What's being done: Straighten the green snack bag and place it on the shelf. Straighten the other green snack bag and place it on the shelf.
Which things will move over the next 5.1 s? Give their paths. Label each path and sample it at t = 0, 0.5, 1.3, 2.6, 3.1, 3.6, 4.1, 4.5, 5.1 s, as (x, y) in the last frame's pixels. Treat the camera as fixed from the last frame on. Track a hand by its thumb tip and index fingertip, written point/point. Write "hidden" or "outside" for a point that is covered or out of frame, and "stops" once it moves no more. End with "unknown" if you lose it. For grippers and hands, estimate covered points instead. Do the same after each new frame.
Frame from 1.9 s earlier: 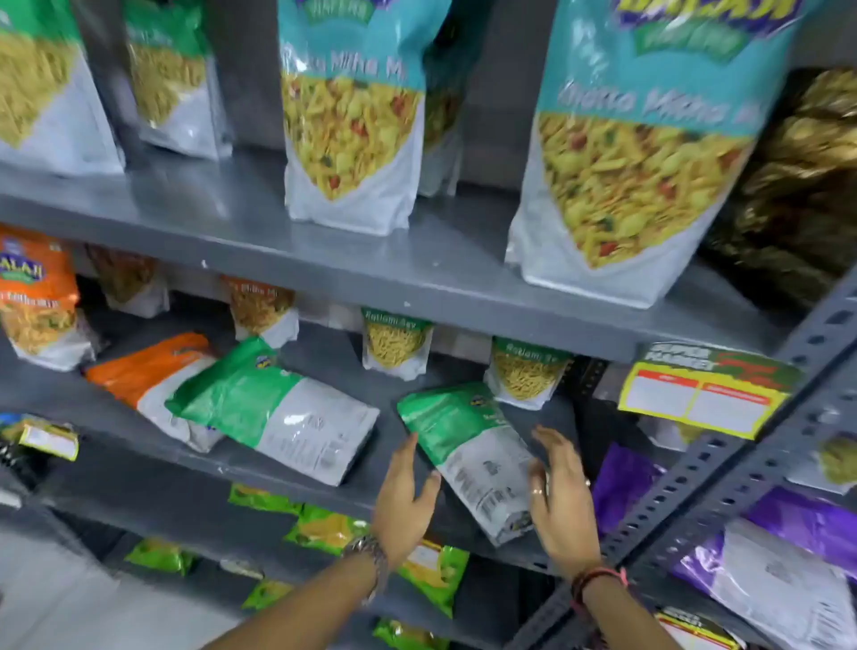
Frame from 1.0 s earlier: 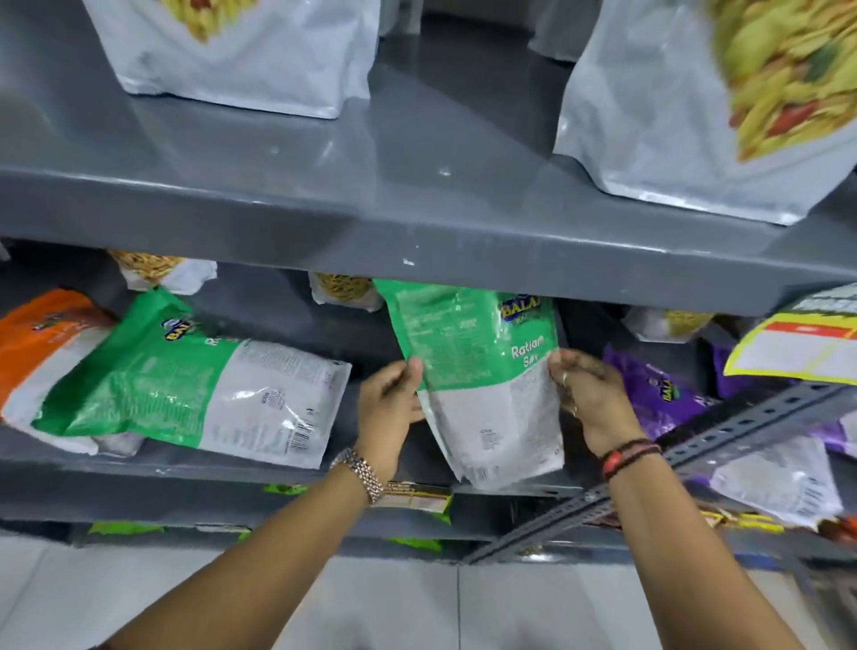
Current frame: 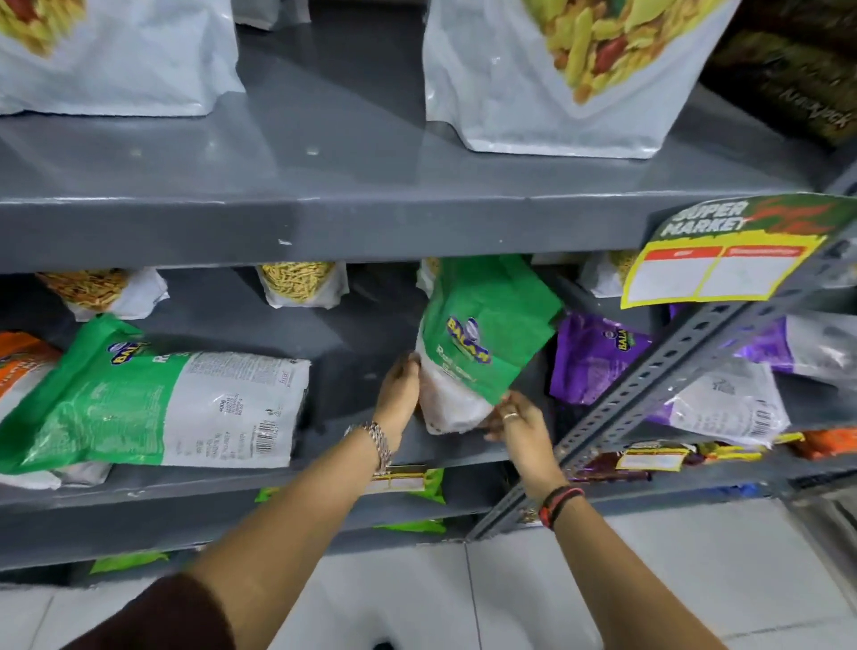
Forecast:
green Balaji Ratlami Sev bag: (475, 344) (481, 342) (478, 324) (491, 330) stops
green Balaji Ratlami Sev bag: (161, 402) (161, 402) (161, 402) (193, 396) (220, 344) (247, 354) (261, 356) (248, 350) (260, 334)
left hand: (417, 355)/(430, 361) (435, 414)/(429, 400) (414, 373)/(415, 373) (164, 423)/(198, 430) (163, 354)/(168, 365) (219, 388)/(232, 390) (210, 391)/(223, 379) (243, 408)/(231, 400) (213, 365)/(247, 369)
right hand: (502, 405)/(486, 405) (536, 344)/(525, 346) (522, 397)/(509, 389) (287, 371)/(268, 376) (316, 355)/(293, 356) (317, 362)/(289, 398) (352, 358)/(323, 382) (330, 305)/(302, 328) (326, 377)/(326, 377)

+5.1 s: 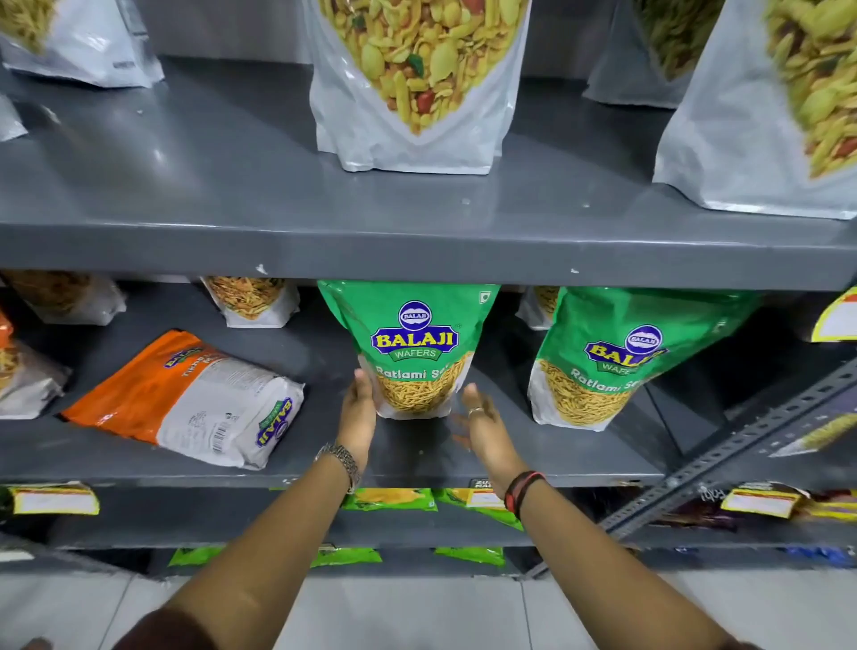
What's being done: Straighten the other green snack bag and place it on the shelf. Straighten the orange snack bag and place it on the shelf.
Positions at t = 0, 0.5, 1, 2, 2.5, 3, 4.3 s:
orange Balaji Tikha Mitha Mix bag: (188, 401) (188, 401) (182, 401) (172, 345) (205, 364) (200, 360) (267, 338)
left hand: (364, 371)/(383, 377) (253, 486)/(261, 477) (150, 422)/(183, 443) (90, 381)/(110, 382) (169, 367)/(192, 384) (149, 434)/(161, 418) outside/(10, 415)
right hand: (466, 388)/(456, 390) (324, 400)/(319, 400) (225, 356)/(235, 372) (241, 356)/(224, 362) (214, 414)/(201, 418) (264, 347)/(266, 358) (188, 429)/(190, 420)

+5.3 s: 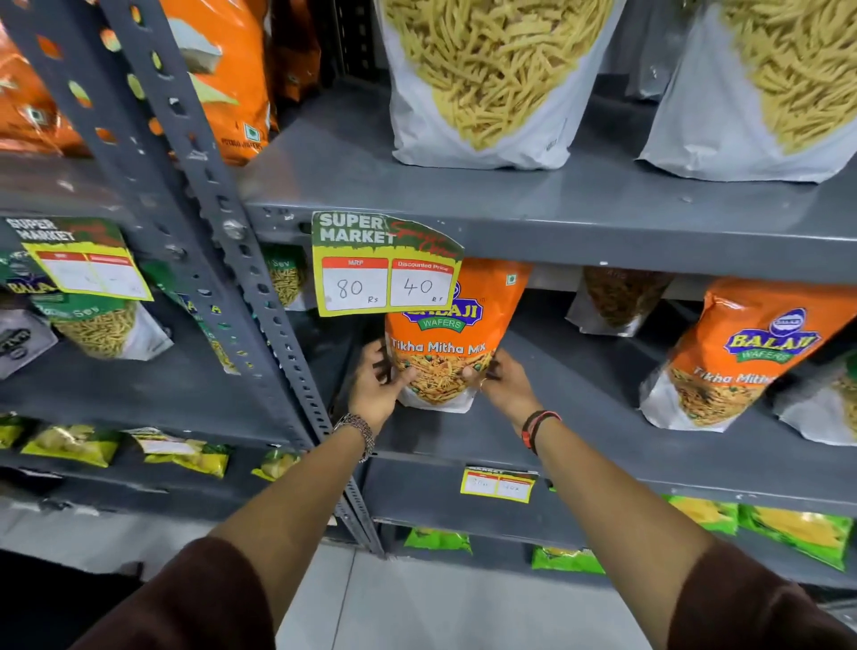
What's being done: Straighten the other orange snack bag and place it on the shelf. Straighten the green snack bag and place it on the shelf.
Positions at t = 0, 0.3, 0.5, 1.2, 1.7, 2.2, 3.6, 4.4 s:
green Balaji Ratlami Sev bag: (823, 399) (823, 399) (823, 399) (823, 399) (823, 399) (823, 399) (830, 363) outside
orange Balaji Tikha Mitha Mix bag: (741, 352) (741, 352) (741, 352) (737, 352) (674, 352) (667, 352) stops
left hand: (416, 370)/(389, 340) (418, 388)/(384, 371) (429, 416)/(409, 410) (725, 433)/(675, 380) (640, 428)/(608, 377) (591, 425)/(569, 403) outside outside
right hand: (457, 367)/(471, 350) (479, 381)/(498, 365) (577, 426)/(570, 414) (775, 383)/(752, 376) (726, 388)/(691, 380) (725, 403)/(696, 405) outside outside

